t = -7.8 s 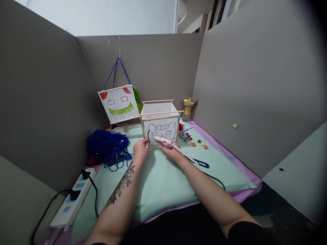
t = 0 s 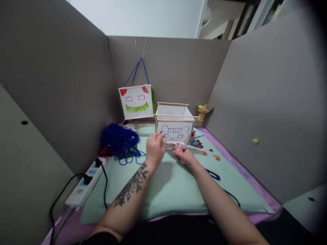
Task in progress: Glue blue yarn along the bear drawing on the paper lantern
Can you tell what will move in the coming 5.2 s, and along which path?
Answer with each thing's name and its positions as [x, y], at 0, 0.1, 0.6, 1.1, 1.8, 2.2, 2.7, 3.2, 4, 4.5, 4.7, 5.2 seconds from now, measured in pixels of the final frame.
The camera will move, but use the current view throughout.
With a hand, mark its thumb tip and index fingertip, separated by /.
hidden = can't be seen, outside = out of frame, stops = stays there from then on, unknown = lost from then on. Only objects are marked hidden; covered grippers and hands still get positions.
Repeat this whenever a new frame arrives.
blue yarn strand: [161, 133] [157, 147] [157, 146] [154, 145] [154, 145] [154, 145] [154, 145] [154, 145] [154, 146] [157, 146] [158, 146] [160, 146]
left hand: [161, 141]/[164, 138] [149, 142]/[151, 141] [150, 150]/[151, 151] [147, 147]/[147, 149] [147, 147]/[147, 149] [147, 147]/[148, 149] [147, 147]/[148, 149] [147, 148]/[148, 149] [148, 148]/[148, 150] [152, 148]/[152, 151] [154, 149]/[154, 151] [158, 150]/[160, 151]
right hand: [174, 151]/[176, 154] [173, 151]/[176, 154] [171, 151]/[172, 151] [170, 151]/[170, 149] [170, 151]/[169, 149] [170, 151]/[169, 148] [170, 152]/[170, 148] [171, 152]/[170, 148] [173, 152]/[172, 148] [175, 152]/[174, 149] stops

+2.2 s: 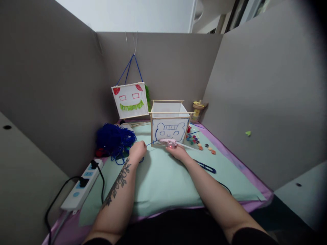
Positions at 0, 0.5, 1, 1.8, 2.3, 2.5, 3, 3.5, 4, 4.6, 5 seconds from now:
blue yarn strand: [151, 144] [151, 144] [151, 143] [151, 144] [153, 144] [155, 144] [157, 143] [157, 143] [158, 143] stops
left hand: [144, 146]/[145, 148] [144, 146]/[145, 148] [144, 146]/[145, 148] [145, 146]/[145, 148] [148, 147]/[149, 149] [150, 148]/[151, 150] [155, 148]/[157, 149] [157, 149]/[158, 148] [157, 153]/[161, 153] [156, 150]/[159, 147] [157, 151]/[160, 149]
right hand: [167, 149]/[166, 146] [167, 149]/[167, 146] [168, 149]/[167, 146] [170, 149]/[169, 145] [172, 149]/[171, 146] [172, 150]/[172, 147] [174, 149]/[172, 146] [170, 149]/[168, 145] stops

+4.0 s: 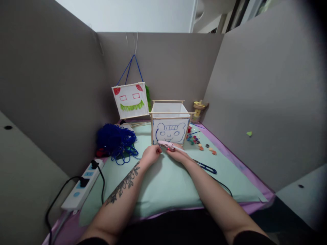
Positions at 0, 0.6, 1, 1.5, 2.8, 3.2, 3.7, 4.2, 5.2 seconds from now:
pink hot glue gun: [168, 146] [170, 145] [171, 144] [171, 145] [175, 144] [173, 144] [173, 143] [172, 144] [183, 143]
right hand: [168, 150]/[164, 147] [169, 150]/[165, 145] [170, 150]/[166, 144] [170, 151]/[166, 147] [175, 150]/[172, 147] [173, 151]/[170, 147] [172, 150]/[168, 146] [172, 151]/[168, 147] [188, 151]/[189, 148]

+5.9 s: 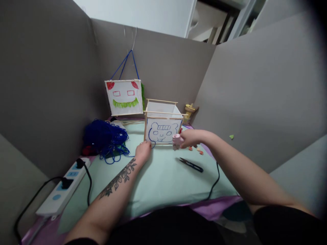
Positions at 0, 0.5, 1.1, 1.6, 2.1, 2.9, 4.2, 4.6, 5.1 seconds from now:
pink hot glue gun: [177, 141] [168, 146] [170, 144] [179, 152] [183, 147] [168, 145] [168, 144] [169, 144] [171, 144]
left hand: [150, 146]/[152, 146] [169, 127]/[169, 122] [172, 127]/[172, 119] [146, 140]/[148, 141] [147, 152]/[146, 151] [142, 144]/[143, 145] stops
right hand: [183, 149]/[184, 147] [172, 153]/[174, 149] [174, 150]/[175, 148] [177, 159]/[176, 159] [178, 155]/[178, 154] [166, 150]/[164, 146] [166, 149]/[162, 144] [167, 149]/[162, 143] [169, 149]/[164, 143]

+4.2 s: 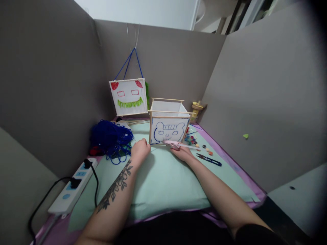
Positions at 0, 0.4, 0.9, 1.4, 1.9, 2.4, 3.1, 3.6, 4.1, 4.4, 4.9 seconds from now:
pink hot glue gun: [174, 144] [175, 144] [177, 144] [180, 144] [183, 145] [186, 145] [191, 147] [196, 148] [192, 152] [201, 155] [201, 155]
blue yarn strand: [155, 143] [156, 143] [156, 143] [156, 143] [156, 143] [156, 144] [167, 145] [172, 148] [171, 151] [171, 150] [171, 152]
left hand: [146, 145]/[147, 146] [146, 145]/[147, 146] [146, 145]/[147, 146] [147, 145]/[147, 146] [147, 145]/[147, 146] [148, 146]/[149, 147] [172, 152]/[175, 152] [168, 157]/[170, 155] [160, 152]/[160, 153] [169, 156]/[170, 157] [166, 152]/[165, 147]
right hand: [172, 149]/[168, 144] [173, 149]/[168, 143] [175, 149]/[169, 143] [178, 150]/[174, 143] [180, 150]/[176, 145] [184, 149]/[181, 146] unknown

